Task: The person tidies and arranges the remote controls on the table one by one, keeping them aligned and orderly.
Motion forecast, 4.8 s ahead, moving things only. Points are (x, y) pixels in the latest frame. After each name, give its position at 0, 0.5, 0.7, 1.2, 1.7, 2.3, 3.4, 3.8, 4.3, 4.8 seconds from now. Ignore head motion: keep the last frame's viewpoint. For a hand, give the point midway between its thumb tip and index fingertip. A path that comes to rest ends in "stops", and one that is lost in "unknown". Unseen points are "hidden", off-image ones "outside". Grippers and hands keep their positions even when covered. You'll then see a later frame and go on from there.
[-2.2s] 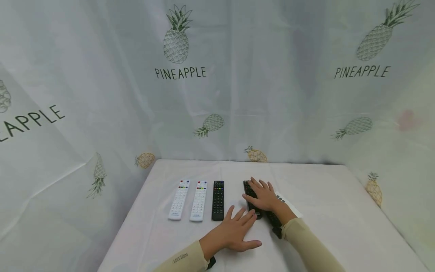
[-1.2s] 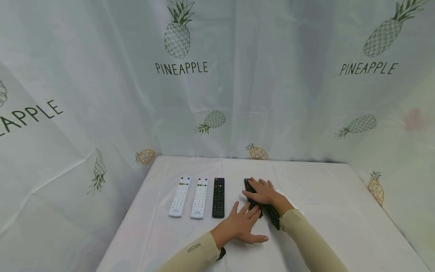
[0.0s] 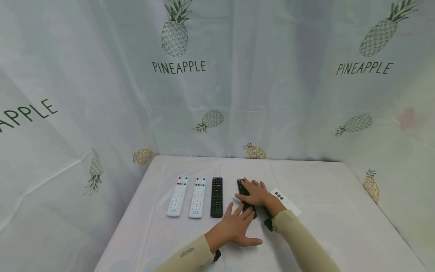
long black remote with white label: (247, 199) (243, 198) (242, 198) (240, 198) (238, 198) stops

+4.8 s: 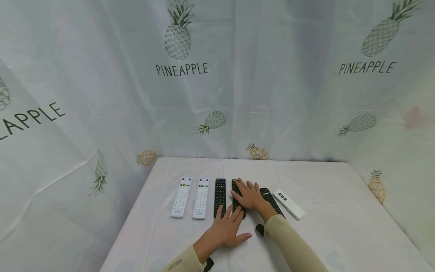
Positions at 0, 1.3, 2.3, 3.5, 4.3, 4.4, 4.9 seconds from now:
short rounded black remote: (273, 204) (273, 204) (272, 206) (267, 204) (261, 201) (261, 201) (258, 199)
left hand: (250, 227) (256, 231) (289, 243) (284, 235) (275, 232) (273, 231) unknown
right hand: (235, 188) (237, 187) (264, 198) (259, 197) (258, 193) (257, 193) (255, 192)

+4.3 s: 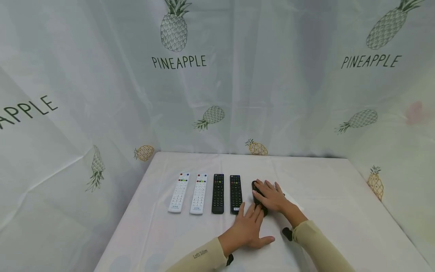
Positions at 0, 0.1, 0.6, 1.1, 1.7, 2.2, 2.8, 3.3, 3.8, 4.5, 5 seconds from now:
short rounded black remote: (260, 197) (259, 197) (256, 195) (254, 194) (252, 192) stops
right hand: (256, 189) (256, 189) (253, 188) (250, 184) stops

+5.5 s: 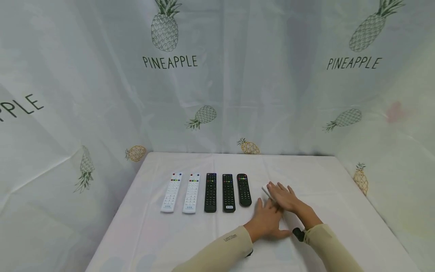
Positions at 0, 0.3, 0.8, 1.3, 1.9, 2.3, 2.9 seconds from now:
slim white remote with three dark buttons: (275, 198) (271, 199) (265, 198) (263, 196) (260, 193) (259, 191) (259, 190)
left hand: (293, 222) (288, 223) (277, 221) (275, 217) (275, 212) (274, 210) (274, 208)

